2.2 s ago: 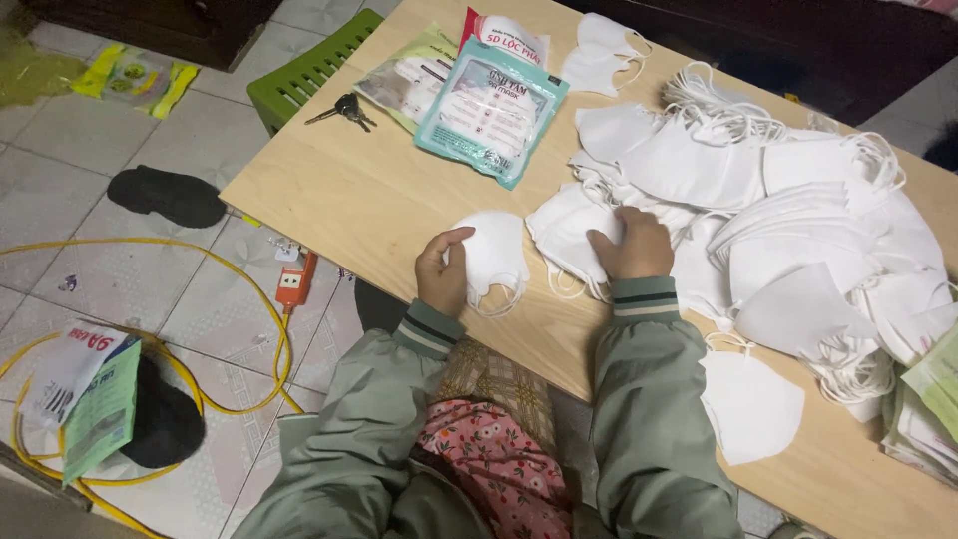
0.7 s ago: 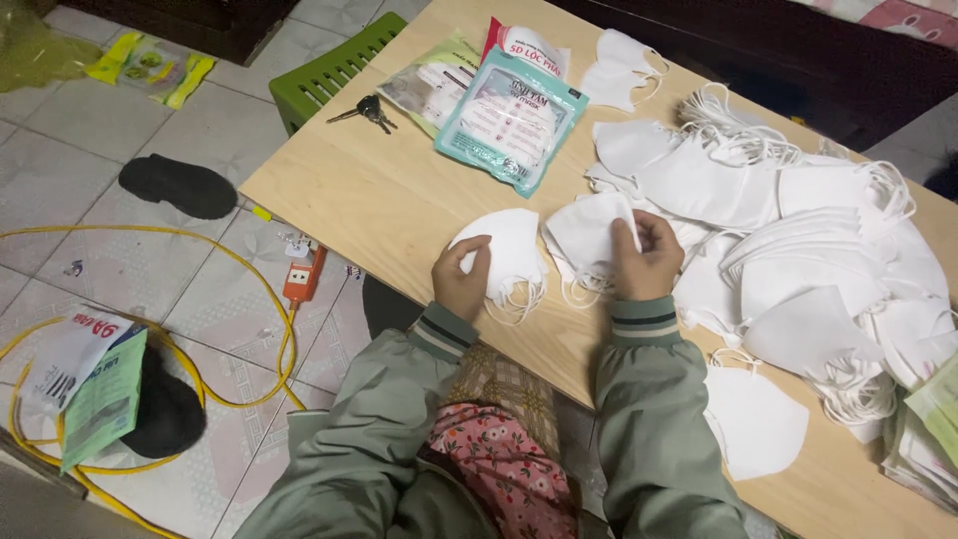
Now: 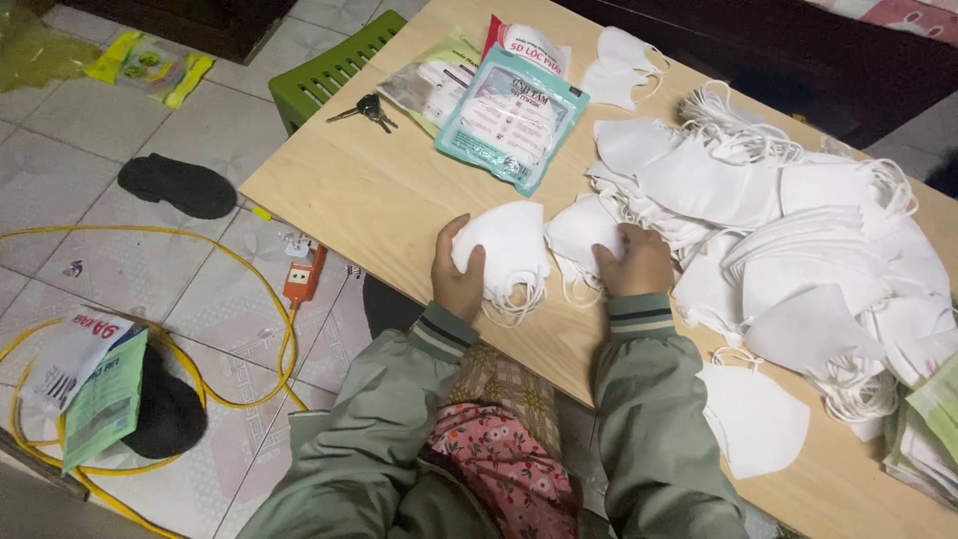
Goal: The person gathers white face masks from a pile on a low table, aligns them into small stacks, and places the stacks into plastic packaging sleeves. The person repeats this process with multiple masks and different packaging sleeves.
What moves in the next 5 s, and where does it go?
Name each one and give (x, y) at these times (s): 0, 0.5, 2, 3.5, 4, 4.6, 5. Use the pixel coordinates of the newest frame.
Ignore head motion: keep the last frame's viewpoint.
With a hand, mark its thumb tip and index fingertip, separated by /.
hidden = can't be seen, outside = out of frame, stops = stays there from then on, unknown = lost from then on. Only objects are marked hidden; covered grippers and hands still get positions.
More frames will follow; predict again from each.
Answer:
left hand: (476, 246)/(464, 220) (477, 244)/(484, 235) (484, 250)/(491, 242) (483, 248)/(489, 238) (485, 251)/(476, 224) (490, 247)/(493, 242) (485, 250)/(479, 237)
right hand: (600, 248)/(623, 230) (612, 225)/(617, 226) (569, 262)/(584, 245) (591, 236)/(588, 231) (574, 242)/(582, 228) (597, 237)/(595, 232) (560, 252)/(563, 237)

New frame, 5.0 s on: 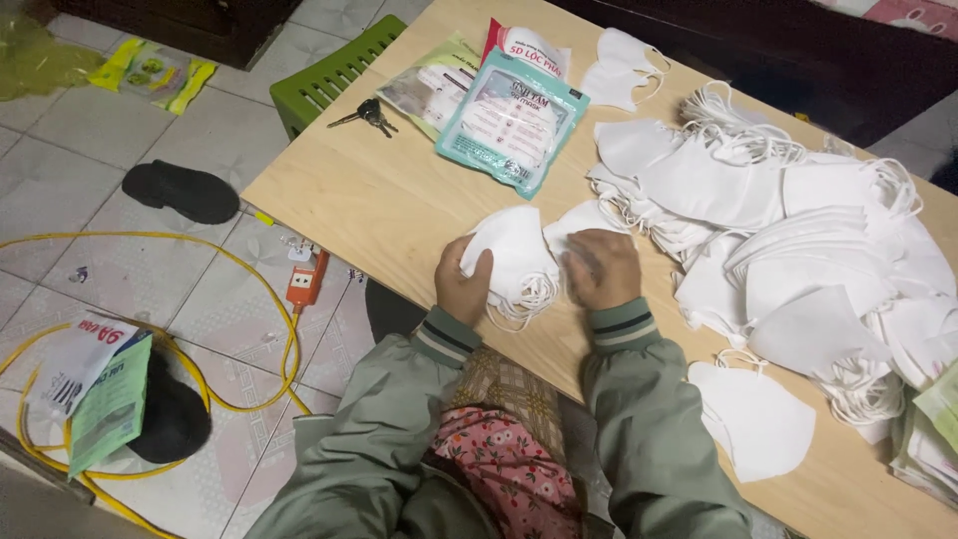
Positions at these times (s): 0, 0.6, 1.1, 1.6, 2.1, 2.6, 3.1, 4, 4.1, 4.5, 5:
stack of white face masks: (512, 256) (511, 257) (504, 241) (500, 244) (514, 251) (523, 279) (524, 267) (527, 270) (527, 274) (526, 271) (510, 254)
white face mask: (581, 226) (546, 240) hidden hidden hidden hidden hidden hidden hidden hidden hidden
left hand: (485, 251)/(479, 238) (495, 246)/(495, 244) (467, 251)/(462, 227) (470, 251)/(476, 237) (499, 256)/(494, 244) (494, 258)/(492, 243) (522, 290)/(504, 245) (519, 286)/(507, 256) (516, 292)/(505, 255) (537, 296)/(516, 223) (486, 225)/(500, 239)
right hand: (560, 253)/(563, 238) (564, 256)/(560, 249) (552, 266)/(570, 249) (596, 247)/(593, 245) (525, 281)/(513, 273) (527, 293)/(533, 249) (551, 278)/(546, 255) (526, 288)/(549, 241) (522, 286)/(537, 244) (515, 302)/(519, 279) (568, 262)/(552, 235)

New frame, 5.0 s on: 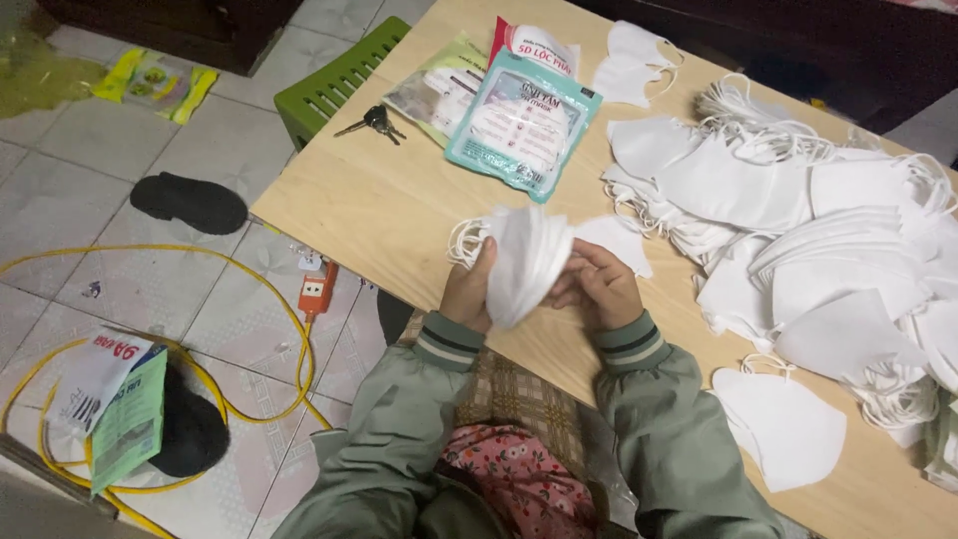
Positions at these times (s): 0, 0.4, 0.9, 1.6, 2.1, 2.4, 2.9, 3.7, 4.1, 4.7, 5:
right hand: (583, 268)/(565, 239) (577, 267)/(566, 245) (564, 277)/(579, 223) (575, 268)/(552, 261) (567, 267)/(557, 244) (572, 268)/(558, 248) (579, 266)/(566, 245) (579, 268)/(568, 242) (586, 266)/(568, 243) (591, 262)/(575, 237) (580, 266)/(569, 238)

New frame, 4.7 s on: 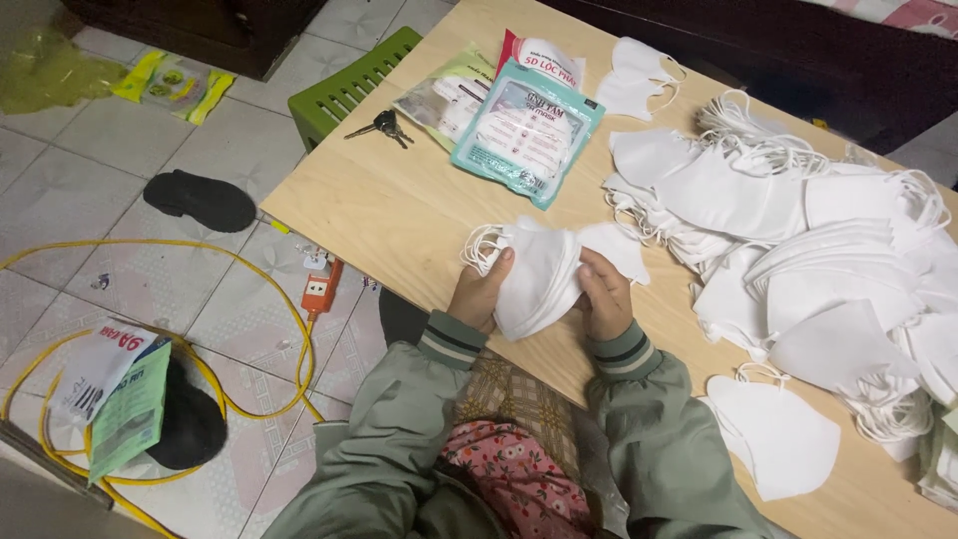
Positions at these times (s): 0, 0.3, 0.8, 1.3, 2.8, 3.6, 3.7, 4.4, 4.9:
left hand: (509, 244)/(515, 255) (512, 244)/(516, 255) (510, 244)/(516, 254) (506, 245)/(516, 256) (508, 250)/(512, 258) (564, 268)/(523, 243) (565, 259)/(528, 243) (537, 279)/(516, 256) (520, 285)/(510, 251)
right hand: (593, 268)/(578, 244) (582, 271)/(572, 243) (585, 270)/(575, 245) (574, 274)/(571, 239) (567, 280)/(574, 229) (574, 270)/(602, 224) (573, 268)/(618, 225) outside outside

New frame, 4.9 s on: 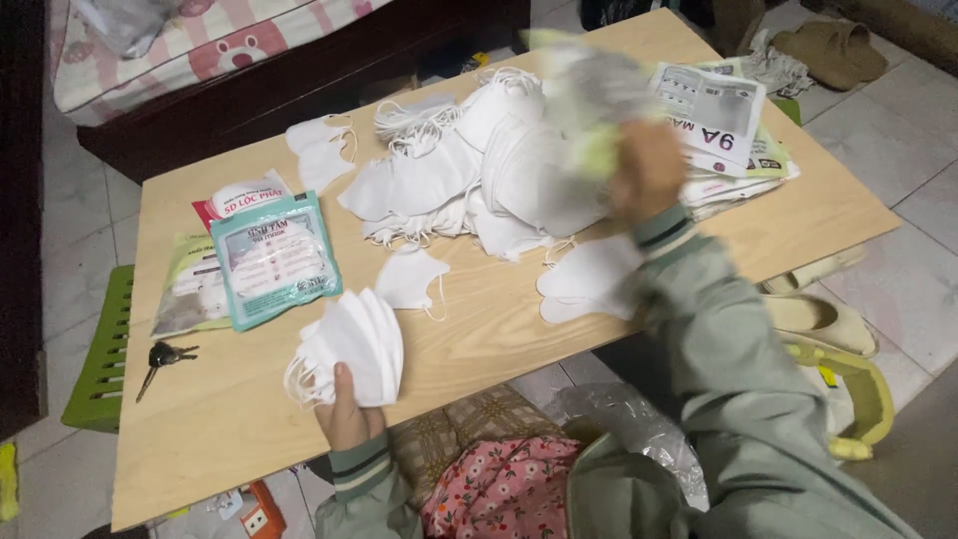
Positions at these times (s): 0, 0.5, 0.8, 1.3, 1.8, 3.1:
stack of white face masks: (352, 350) (358, 368) (431, 356) (458, 329) (476, 327) (430, 397)
light green plastic packaging sleeve: (591, 105) (427, 296) (433, 289) (419, 291) (373, 328) (361, 376)
left hand: (343, 363)/(322, 346) (344, 388)/(310, 365) (426, 368)/(389, 336) (411, 345)/(396, 327) (417, 349)/(411, 335) (402, 363)/(396, 347)
right hand: (638, 158)/(617, 136) (426, 352)/(416, 332) (464, 363)/(468, 303) (486, 337)/(480, 330) (494, 329)/(490, 320) (425, 383)/(418, 379)

